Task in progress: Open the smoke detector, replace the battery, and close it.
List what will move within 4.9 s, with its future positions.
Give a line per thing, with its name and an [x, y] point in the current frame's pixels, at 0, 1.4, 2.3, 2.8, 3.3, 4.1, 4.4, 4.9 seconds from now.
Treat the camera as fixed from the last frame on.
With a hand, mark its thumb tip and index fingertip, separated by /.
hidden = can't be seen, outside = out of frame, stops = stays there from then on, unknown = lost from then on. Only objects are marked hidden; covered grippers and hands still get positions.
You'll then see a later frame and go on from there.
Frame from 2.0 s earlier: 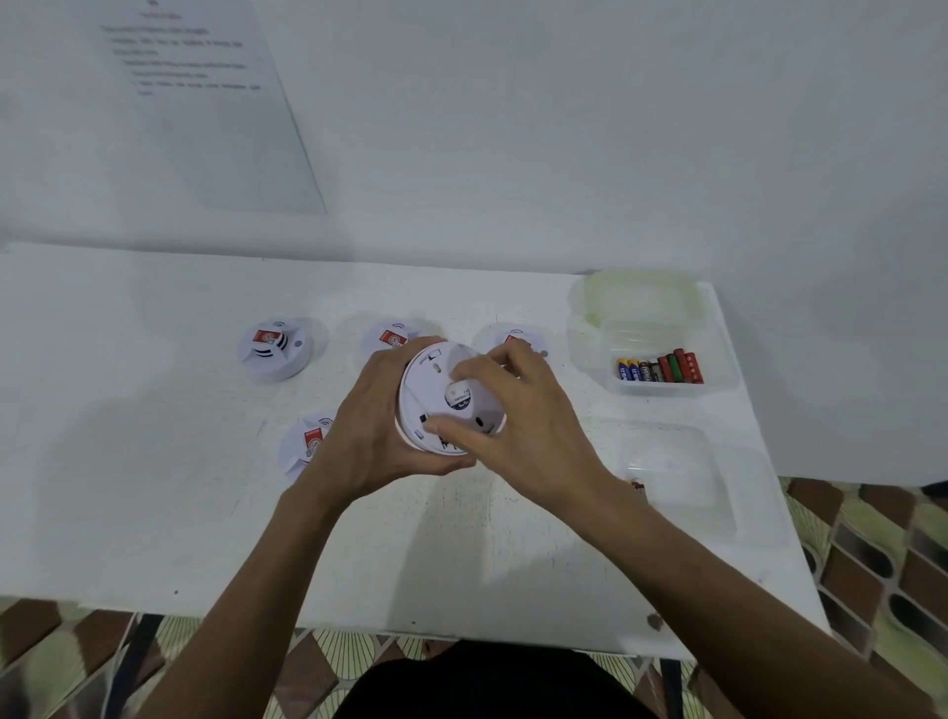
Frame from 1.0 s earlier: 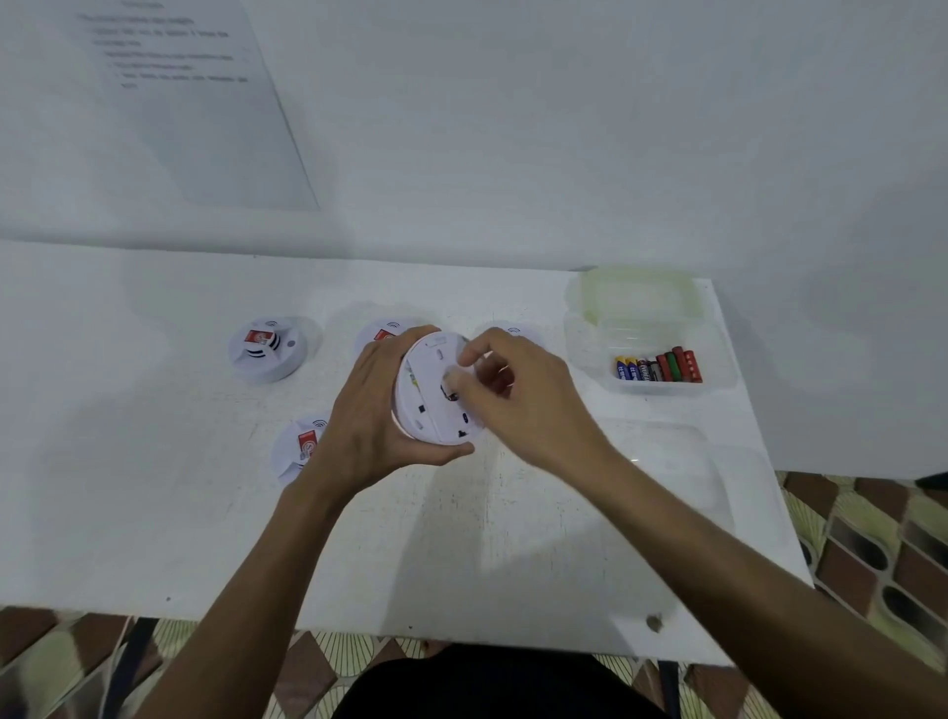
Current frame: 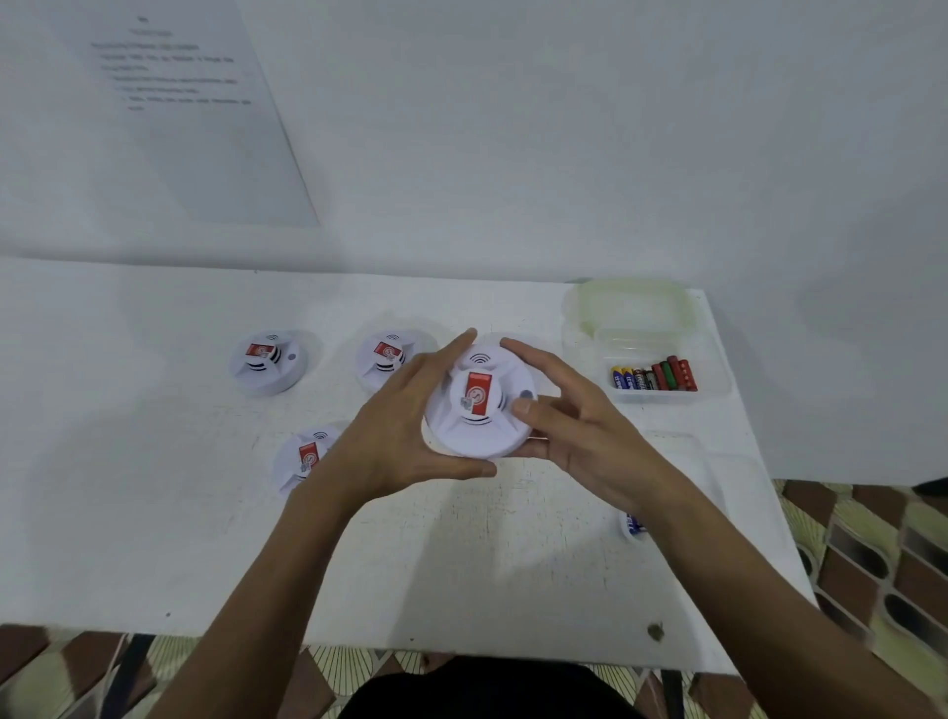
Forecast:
white round smoke detector: [480, 402] [494, 412] [497, 409] [497, 416] [501, 424] stops
left hand: [500, 459]/[484, 344] [496, 473]/[482, 350] [496, 470]/[483, 346] [496, 475]/[484, 352] stops
right hand: [512, 405]/[501, 347] [533, 412]/[516, 360] [516, 471]/[519, 351] [516, 476]/[518, 361] [518, 483]/[524, 368] stops

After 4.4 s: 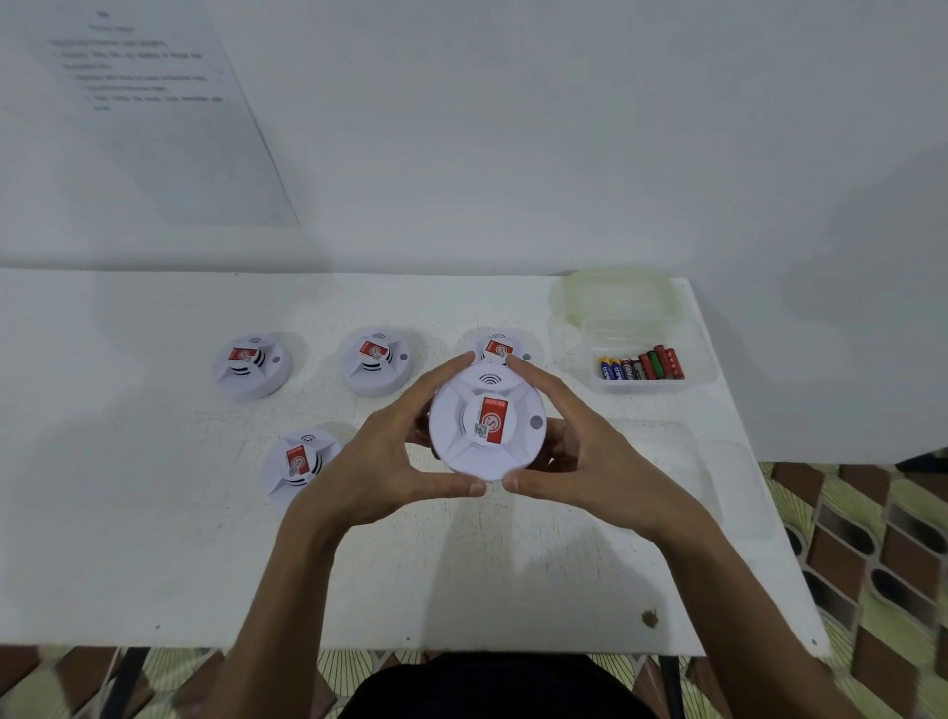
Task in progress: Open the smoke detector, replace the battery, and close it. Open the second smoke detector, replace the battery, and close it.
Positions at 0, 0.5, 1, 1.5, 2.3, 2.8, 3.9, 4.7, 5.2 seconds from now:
white round smoke detector: [487, 422] [485, 422] [484, 424] [476, 435] [467, 460] [464, 458] [465, 473] stops
white round smoke detector: [298, 464] [298, 464] [298, 464] [298, 464] [298, 464] [298, 464] [298, 462] [469, 432] [551, 426]
white detector back plate: hidden hidden hidden hidden hidden hidden hidden [486, 427] [548, 422]
left hand: [488, 478]/[473, 355] [486, 477]/[468, 356] [486, 480]/[469, 359] [475, 487]/[461, 374] [463, 504]/[449, 425] [448, 497]/[428, 419] [313, 512]/[294, 420] [493, 493]/[460, 371] [575, 494]/[537, 359]
right hand: [506, 480]/[507, 364] [503, 480]/[504, 364] [501, 480]/[505, 365] [491, 496]/[496, 384] [478, 503]/[482, 427] [482, 475]/[489, 407] [341, 467]/[342, 423] [498, 424]/[495, 396] [575, 422]/[575, 387]

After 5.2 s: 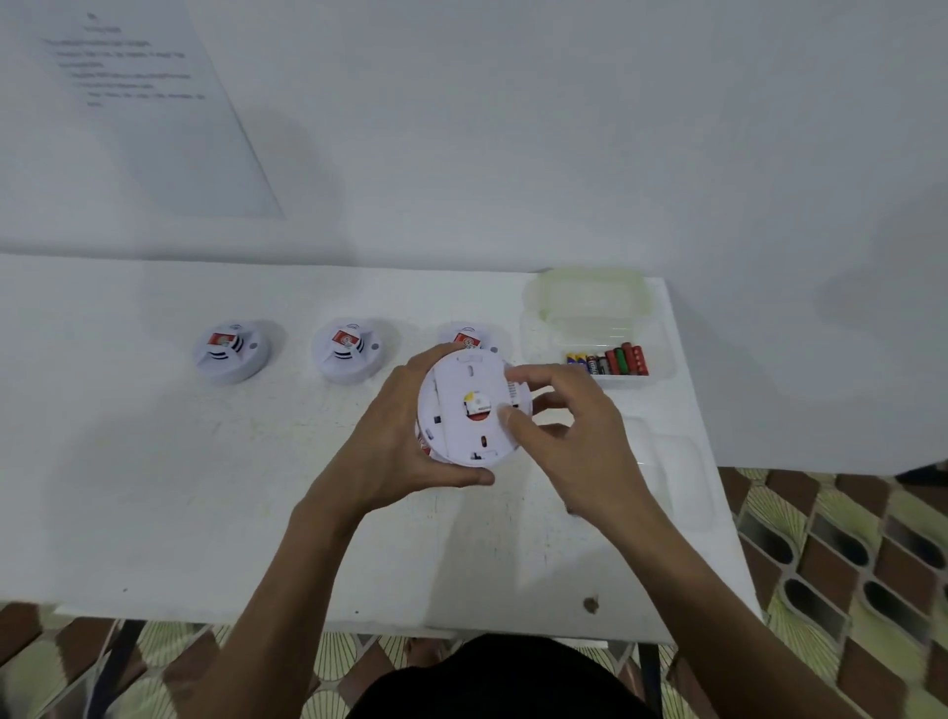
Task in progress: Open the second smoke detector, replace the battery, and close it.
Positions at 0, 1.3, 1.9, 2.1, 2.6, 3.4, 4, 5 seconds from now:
white round smoke detector: [472, 408] [432, 427] [434, 419] [422, 421] [389, 412] [401, 423] [412, 420] [416, 409]
white detector back plate: [478, 406] [441, 427] [458, 407] [508, 393] [483, 500] [477, 511] [474, 520] [474, 520]
red AA battery: hidden hidden [433, 461] [429, 462] [396, 448] [407, 456] [419, 455] [417, 445]
red AA battery: hidden hidden [434, 436] [432, 437] [398, 424] [411, 434] [421, 434] [424, 421]
left hand: [498, 475]/[472, 346] [462, 456]/[449, 351] [466, 477]/[430, 352] [459, 463]/[435, 352] [429, 462]/[393, 346] [433, 467]/[401, 364] [432, 464]/[415, 361] [444, 444]/[409, 356]
right hand: [505, 407]/[507, 374] [412, 452]/[471, 388] [445, 426]/[481, 370] [532, 380]/[516, 369] [495, 478]/[496, 484] [480, 477]/[489, 475] [457, 436]/[454, 435] [443, 423]/[453, 421]

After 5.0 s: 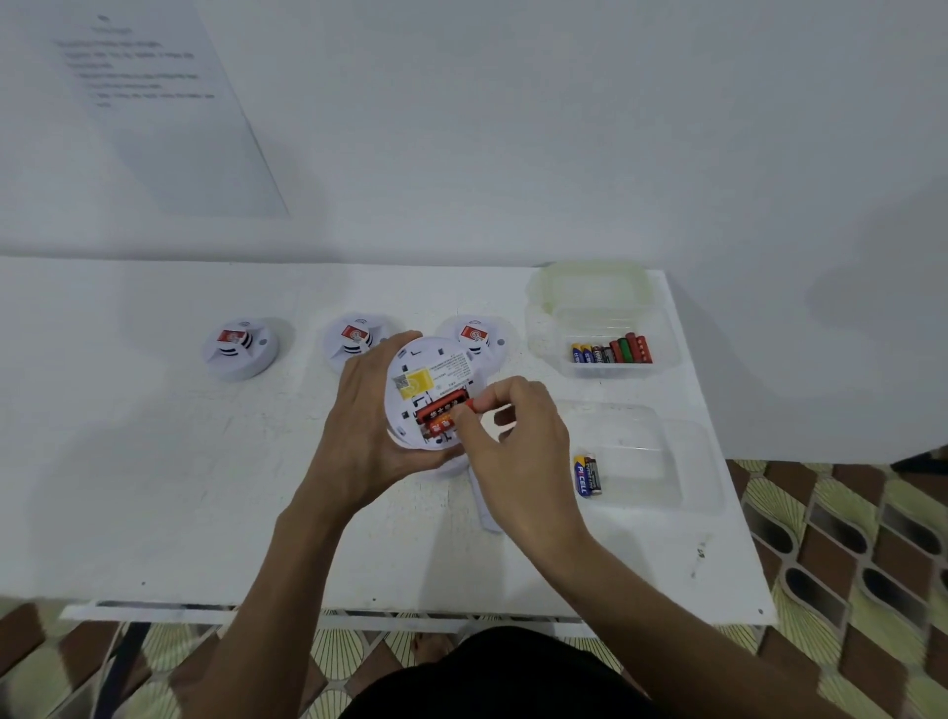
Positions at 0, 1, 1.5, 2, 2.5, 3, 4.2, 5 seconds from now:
white round smoke detector: [434, 394] [425, 399] [430, 399] [441, 399] [440, 400] [459, 398] [550, 376] [547, 346]
red AA battery: [441, 424] [588, 431] [604, 475] stops
red AA battery: [441, 406] [431, 410] [439, 411] [450, 412] [441, 419] [480, 394] [623, 466] [623, 466]
left hand: [462, 427]/[424, 344] [455, 436]/[418, 349] [460, 442]/[423, 352] [477, 443]/[442, 345] [474, 412]/[417, 364] [504, 452]/[474, 333] [580, 423]/[549, 326] [577, 381]/[546, 297]
right hand: [461, 407]/[472, 404] [598, 408]/[594, 405] [613, 452]/[600, 453] [494, 402]/[497, 402] [457, 412]/[438, 420] [482, 398]/[484, 390] [629, 436]/[628, 437] [579, 359]/[581, 343]

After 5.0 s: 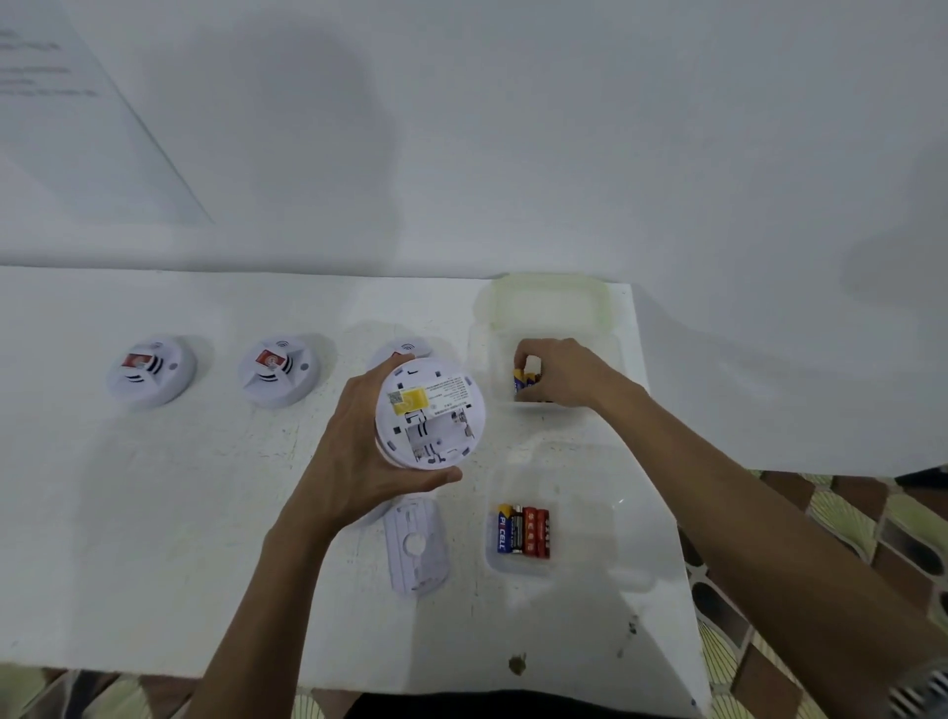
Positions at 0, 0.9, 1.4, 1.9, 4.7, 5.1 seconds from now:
white round smoke detector: [430, 414] [427, 409] [421, 412] [418, 402] [411, 407] [380, 409]
blue and yellow AA battery: [520, 379] [450, 411] [427, 427] [428, 417] [418, 420] [390, 424]
blue and yellow AA battery: [530, 379] hidden hidden hidden [424, 437] [403, 436]
left hand: [461, 459]/[435, 351] [462, 449]/[442, 350] [456, 457]/[448, 347] [452, 452]/[430, 336] [453, 465]/[397, 341] [410, 453]/[386, 344]
right hand: [516, 396]/[520, 376] [456, 411]/[439, 398] [444, 421]/[413, 418] [453, 406]/[422, 380] [445, 430]/[458, 424] [422, 433]/[417, 417]

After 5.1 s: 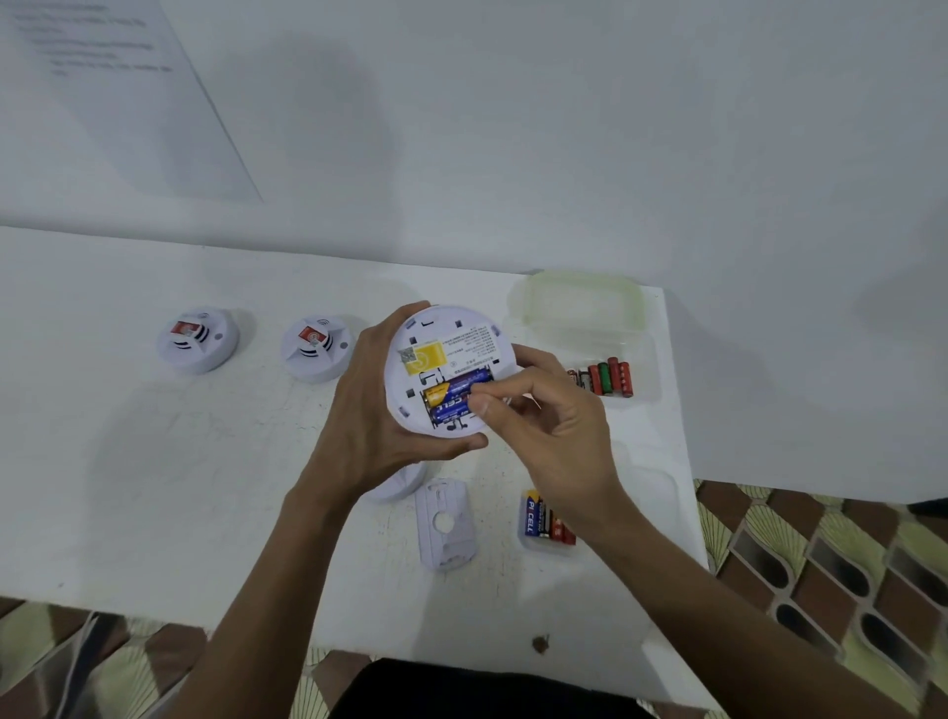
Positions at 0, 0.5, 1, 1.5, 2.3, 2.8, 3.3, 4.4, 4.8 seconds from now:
white round smoke detector: [449, 372] [367, 404] [326, 423] [315, 421] [342, 406] [322, 402] [333, 408] [354, 417] [364, 430]
white detector back plate: [444, 525] [444, 525] [435, 527] [443, 455] [346, 405] [350, 399] [345, 406] hidden hidden
blue and yellow AA battery: [456, 387] [373, 417] [332, 436] [322, 434] hidden hidden hidden hidden hidden
blue and yellow AA battery: [459, 403] [379, 434] [337, 453] [325, 451] hidden hidden hidden hidden hidden
left hand: [475, 414]/[456, 312] [395, 455]/[370, 352] [343, 466]/[332, 374] [335, 470]/[321, 364] [343, 445]/[338, 351] [337, 447]/[318, 348] [313, 489]/[339, 358] [338, 467]/[358, 347] [358, 493]/[352, 364]
right hand: [477, 402]/[476, 386] [451, 419]/[451, 405] [413, 508]/[451, 463] [431, 457]/[445, 470] [306, 422]/[342, 379] [311, 409]/[347, 376] [300, 394]/[348, 361] [393, 415]/[393, 354] [410, 431]/[396, 362]

